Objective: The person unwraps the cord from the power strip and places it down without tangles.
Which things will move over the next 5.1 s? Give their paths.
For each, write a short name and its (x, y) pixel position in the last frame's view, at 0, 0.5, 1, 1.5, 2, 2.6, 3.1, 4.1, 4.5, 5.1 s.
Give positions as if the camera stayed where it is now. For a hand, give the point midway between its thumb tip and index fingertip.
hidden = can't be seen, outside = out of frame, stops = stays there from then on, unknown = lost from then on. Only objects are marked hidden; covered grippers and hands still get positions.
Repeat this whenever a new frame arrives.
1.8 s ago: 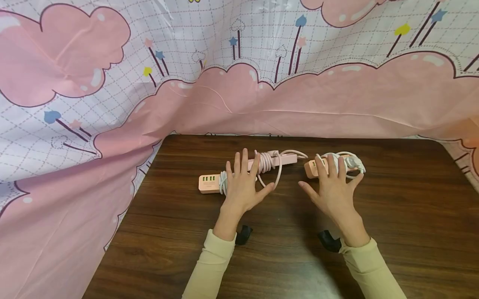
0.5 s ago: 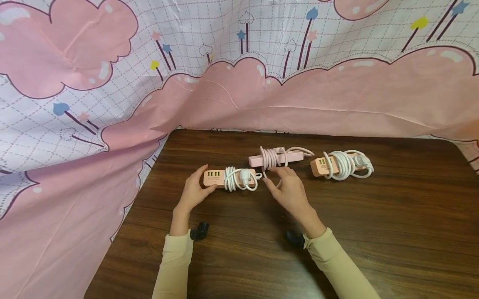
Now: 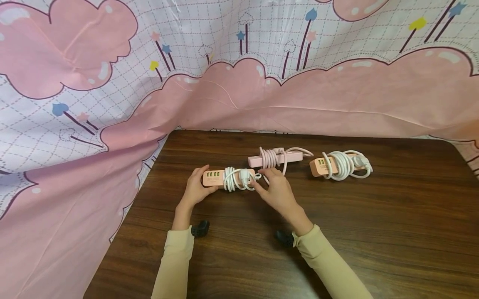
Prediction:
peach power strip with white cord: (229, 179) (229, 179) (230, 179) (253, 174) (284, 175) (303, 180) (307, 183) (284, 163) (283, 164) (287, 166)
left hand: (217, 176) (220, 180) (219, 180) (238, 177) (265, 178) (283, 181) (287, 183) (268, 169) stops
right hand: (258, 177) (256, 179) (262, 174) (282, 168) (309, 170) (326, 174) (330, 180) (323, 198) (333, 209) (340, 219)

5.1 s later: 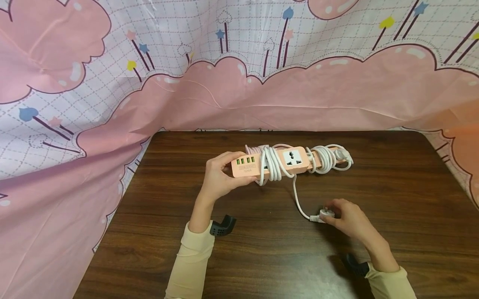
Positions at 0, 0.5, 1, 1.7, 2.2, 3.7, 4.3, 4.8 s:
peach power strip with white cord: (270, 163) (273, 165) (274, 170) (271, 172) (265, 166) (250, 158) stops
left hand: (254, 168) (255, 171) (253, 173) (252, 174) (246, 170) (235, 164) stops
right hand: (324, 211) (298, 178) (298, 168) (318, 173) (320, 182) (377, 229) (369, 245) (366, 245)

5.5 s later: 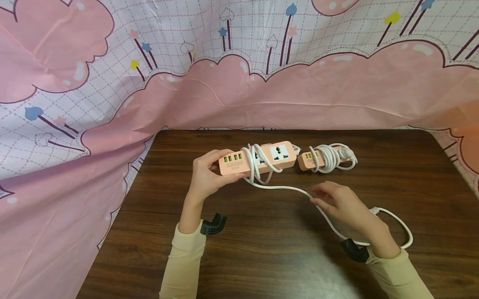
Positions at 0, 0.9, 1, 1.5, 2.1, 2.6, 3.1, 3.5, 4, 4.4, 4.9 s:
peach power strip with white cord: (257, 159) (259, 161) (260, 162) (262, 170) (257, 162) (260, 167) (253, 165) (249, 160) stops
right hand: (313, 196) (298, 183) (301, 177) (327, 156) (325, 200) (335, 148) (387, 138) (381, 174) (379, 222) (387, 236) unknown

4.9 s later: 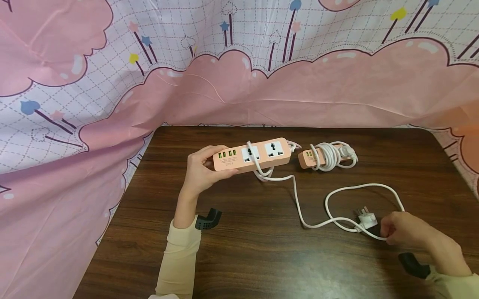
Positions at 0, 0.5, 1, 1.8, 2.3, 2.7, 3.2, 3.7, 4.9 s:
peach power strip with white cord: (251, 154) (254, 156) (254, 158) (256, 161) (245, 161) (230, 152) (204, 149) (187, 160) (185, 167)
left hand: (236, 161) (237, 161) (238, 163) (238, 165) (228, 164) (216, 158) (192, 157) (177, 167) (178, 175)

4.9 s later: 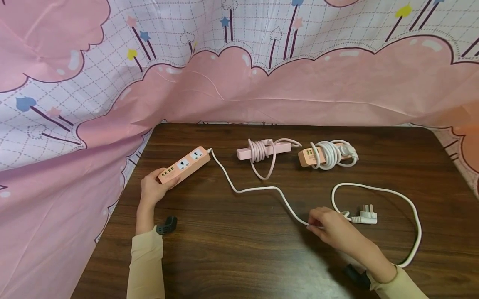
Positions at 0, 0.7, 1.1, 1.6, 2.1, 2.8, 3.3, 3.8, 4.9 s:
left hand: (177, 173) (178, 178) (180, 178) (180, 174) (178, 171) (212, 160) (232, 153) (244, 149) (256, 157)
right hand: (310, 226) (304, 225) (303, 224) (301, 221) (299, 219) (301, 189) (295, 169) (289, 153) (295, 152)

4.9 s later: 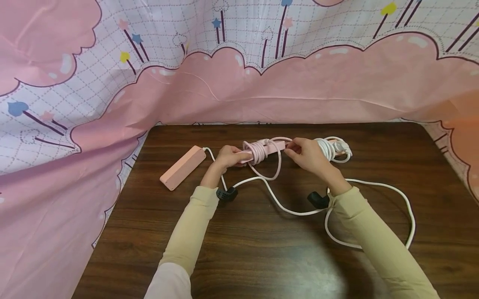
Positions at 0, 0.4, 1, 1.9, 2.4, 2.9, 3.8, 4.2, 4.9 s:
pink power strip with pink cord: (260, 150) (257, 146) (261, 148) (274, 166) (275, 169) (280, 176) (263, 152) (263, 152) (266, 159)
left hand: (252, 156) (247, 147) (249, 154) (262, 171) (263, 174) (268, 179) (250, 162) (244, 161) (247, 166)
right hand: (289, 150) (295, 145) (292, 139) (286, 156) (290, 165) (294, 173) (296, 171) (304, 166) (382, 102)

